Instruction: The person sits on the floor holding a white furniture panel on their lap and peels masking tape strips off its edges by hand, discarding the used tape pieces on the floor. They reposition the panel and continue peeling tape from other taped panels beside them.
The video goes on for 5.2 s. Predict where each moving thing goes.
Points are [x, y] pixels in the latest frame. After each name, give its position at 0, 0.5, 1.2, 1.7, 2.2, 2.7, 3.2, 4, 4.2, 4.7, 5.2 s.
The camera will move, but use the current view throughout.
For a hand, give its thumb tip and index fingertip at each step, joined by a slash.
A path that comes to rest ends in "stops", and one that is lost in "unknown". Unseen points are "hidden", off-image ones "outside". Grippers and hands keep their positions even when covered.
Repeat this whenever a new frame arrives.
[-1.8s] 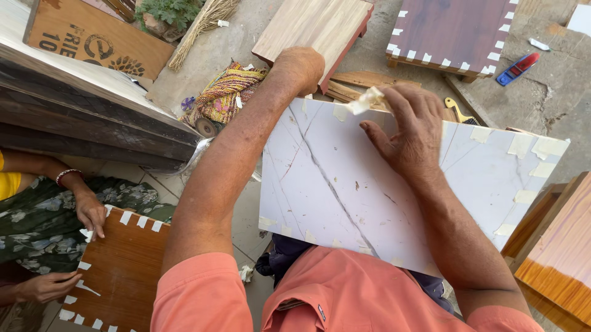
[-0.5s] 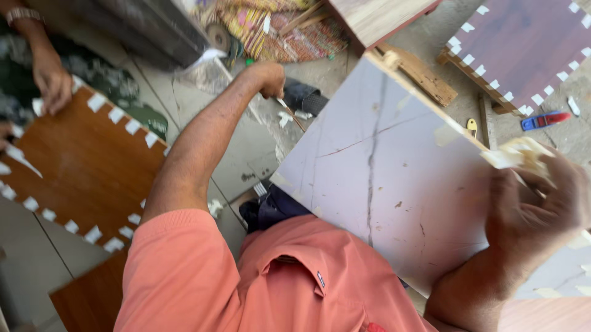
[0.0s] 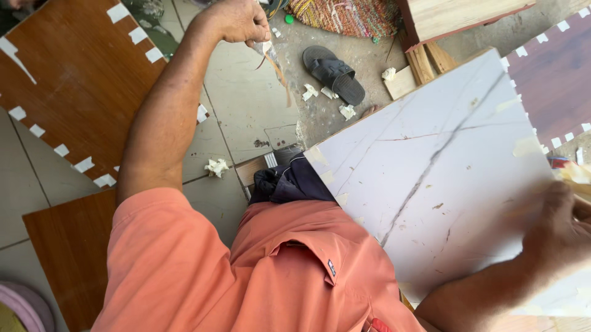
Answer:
white marble-patterned panel: [466, 189] [455, 192] [463, 215] [450, 213] [449, 219] [447, 219] [447, 221] [446, 222] [448, 222] [439, 220] [469, 228]
crumpled wad of masking tape: [576, 173] [523, 142] [509, 139] [549, 175] [530, 176] [526, 172] [522, 169] [518, 169] [519, 169] [519, 169] [547, 175]
thin brown veneer strips with tape: [277, 69] [354, 52] [454, 193] [467, 219] [458, 224] [457, 224] [455, 225] [454, 226] [454, 226] [452, 226] [483, 215]
left hand: [277, 38]/[270, 37] [365, 28]/[370, 16] [515, 149]/[510, 119] [430, 94]/[452, 77] [434, 81]/[452, 72] [432, 89]/[453, 77] [427, 90]/[449, 76] [431, 79]/[446, 73] [432, 85]/[440, 80] [426, 82]/[430, 74] [479, 105]/[478, 105]
right hand: [558, 192]/[561, 196] [483, 161]/[541, 139] [474, 170]/[483, 143] [549, 182]/[531, 177] [530, 180]/[515, 177] [526, 178]/[514, 173] [522, 176]/[515, 171] [514, 174]/[514, 170] [514, 175]/[516, 170] [512, 174]/[512, 172] [498, 190]/[527, 172]

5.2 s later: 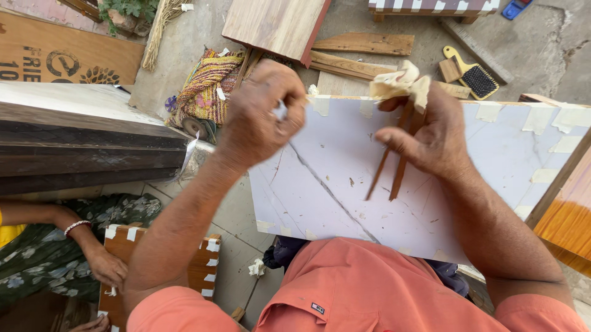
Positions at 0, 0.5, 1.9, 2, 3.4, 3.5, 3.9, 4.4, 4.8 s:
white marble-patterned panel: [392, 177] [393, 177] [397, 180] [397, 181] [392, 180] [389, 181] [384, 180] stops
crumpled wad of masking tape: [400, 85] [392, 112] [380, 120] [380, 119] [385, 117] [388, 115] [421, 101] [440, 83] [460, 83]
thin brown veneer strips with tape: [392, 157] [395, 180] [398, 189] [398, 189] [399, 187] [400, 186] [394, 173] [382, 163] [385, 150]
short masking tape strip: [320, 105] [320, 105] hidden hidden [319, 102] [322, 92] [329, 88] [333, 40] hidden
left hand: [302, 95]/[298, 97] [316, 126]/[314, 104] [313, 117]/[321, 103] [313, 115]/[321, 102] [321, 104]/[314, 95] [318, 90]/[311, 86] [326, 70]/[319, 77] [333, 12]/[319, 12] [393, 125]/[388, 102]
right hand: [376, 132]/[390, 94] [373, 122]/[380, 119] [367, 128]/[377, 120] [366, 127]/[376, 119] [371, 123]/[379, 119] [372, 124]/[379, 119] [399, 120]/[408, 101] [405, 114]/[433, 62] [439, 103]/[441, 81]

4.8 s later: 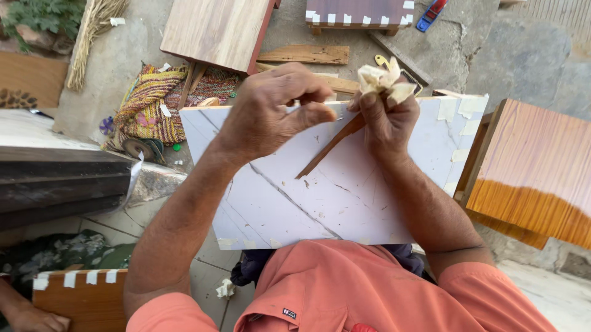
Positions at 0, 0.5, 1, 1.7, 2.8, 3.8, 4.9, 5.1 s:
white marble-patterned panel: [332, 175] [344, 170] [348, 168] stops
crumpled wad of masking tape: [383, 81] [376, 83] [368, 85] [363, 85] [359, 89] [359, 91] [392, 81] [411, 78]
thin brown veneer strips with tape: [331, 146] [332, 149] [332, 152] [333, 152] [334, 153] [333, 154] [337, 141] [399, 153]
left hand: [333, 119]/[326, 100] [303, 128]/[308, 114] [305, 124]/[308, 114] [299, 122]/[305, 112] [312, 124]/[309, 113] [300, 100]/[295, 96] [330, 133]/[330, 114] [325, 153]/[325, 141]
right hand: [369, 99]/[369, 81] [361, 99]/[360, 84] [353, 102]/[355, 86] [350, 102]/[352, 90] [346, 106]/[349, 95] [345, 108]/[349, 97] [369, 93]/[369, 78] [404, 97]/[386, 90]

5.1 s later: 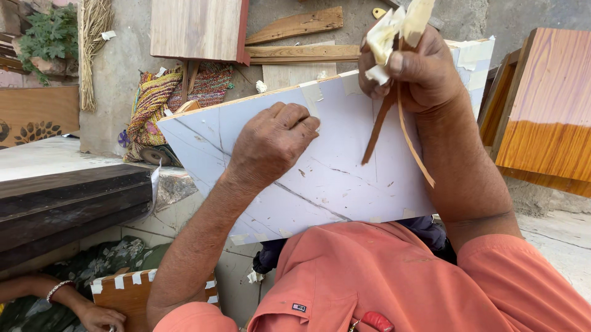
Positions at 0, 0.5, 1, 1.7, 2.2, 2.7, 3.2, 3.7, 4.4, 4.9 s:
white marble-patterned panel: [337, 148] [344, 144] [344, 144] [345, 144] [346, 144] stops
crumpled wad of masking tape: [392, 35] [384, 32] [381, 29] [383, 28] [381, 21] stops
thin brown veneer strips with tape: [392, 124] [373, 119] [370, 120] [372, 123] [368, 117] stops
left hand: [315, 137]/[312, 125] [312, 132]/[313, 123] [310, 135]/[310, 129] [299, 100]/[291, 85] [311, 95]/[302, 88] [316, 120]/[307, 82] [308, 105]/[312, 95] [312, 93]/[312, 86] [307, 100]/[310, 92] [309, 98]/[311, 87]
right hand: [387, 61]/[368, 55] [393, 40]/[369, 38] [389, 40]/[366, 38] [389, 46]/[362, 38] [384, 48]/[359, 36] [382, 50]/[359, 39] stops

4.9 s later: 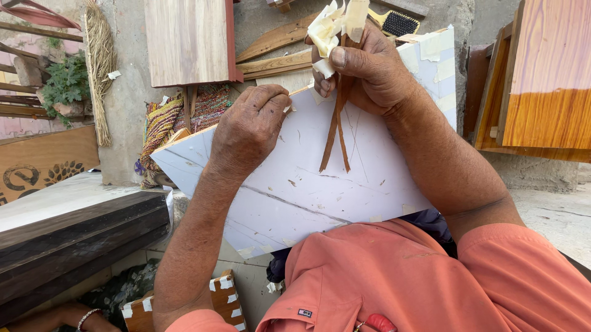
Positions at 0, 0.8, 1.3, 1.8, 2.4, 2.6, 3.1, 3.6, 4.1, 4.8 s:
white marble-patterned panel: [327, 148] [326, 148] [328, 148] [327, 148] [329, 148] [330, 148] [328, 147] [328, 149] [314, 159] [304, 166]
crumpled wad of masking tape: [333, 28] [334, 26] [331, 27] [332, 29] [330, 30] [329, 31] [330, 31] [330, 34] [354, 13] [353, 2]
long masking tape strip: [289, 108] [290, 113] [287, 110] [284, 107] [302, 82] [298, 89] [287, 107] [265, 76] [288, 74] outside
left hand: [287, 109]/[286, 99] [288, 116]/[286, 109] [292, 107]/[288, 100] [287, 117]/[282, 103] [298, 110]/[288, 106] [288, 103]/[283, 98] [297, 125]/[287, 95] [280, 77]/[267, 77] [280, 59]/[275, 51] outside/[208, 3]
right hand: [336, 54]/[322, 50] [335, 54]/[322, 50] [333, 55]/[320, 53] [335, 57]/[322, 50] [333, 56]/[319, 55] [333, 58]/[320, 54] [334, 60]/[321, 52] [335, 62]/[319, 49] [351, 44]/[330, 30] [347, 37]/[329, 17]

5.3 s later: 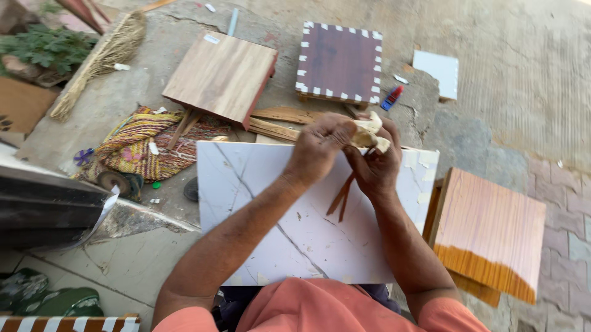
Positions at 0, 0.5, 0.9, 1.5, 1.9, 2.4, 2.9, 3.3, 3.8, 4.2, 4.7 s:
white marble-patterned panel: [312, 214] [314, 213] [319, 214] [315, 208] [312, 203] [308, 196] [307, 201] [283, 185] [291, 196] [296, 196] [298, 203]
crumpled wad of masking tape: [368, 132] [376, 115] [392, 119] [352, 155] [321, 184] [279, 222] [296, 208] [309, 185] [353, 181] [366, 191] [363, 196]
thin brown veneer strips with tape: [343, 196] [355, 187] [360, 190] [333, 212] [310, 230] [278, 257] [283, 252] [297, 223] [334, 224] [340, 228] [337, 230]
long masking tape strip: [355, 129] [328, 136] hidden hidden hidden hidden hidden hidden hidden hidden hidden
left hand: [351, 126]/[356, 131] [340, 152]/[333, 122] [256, 143]/[251, 138] [200, 207]/[198, 209] [198, 254]/[192, 256] [246, 234]/[236, 235] [271, 224]/[271, 222] [279, 247]/[267, 221] [210, 280]/[201, 270] [221, 273]/[209, 270] [208, 275]/[205, 274]
right hand: [345, 145]/[360, 125] [362, 121]/[370, 113] [379, 122]/[392, 109] unknown

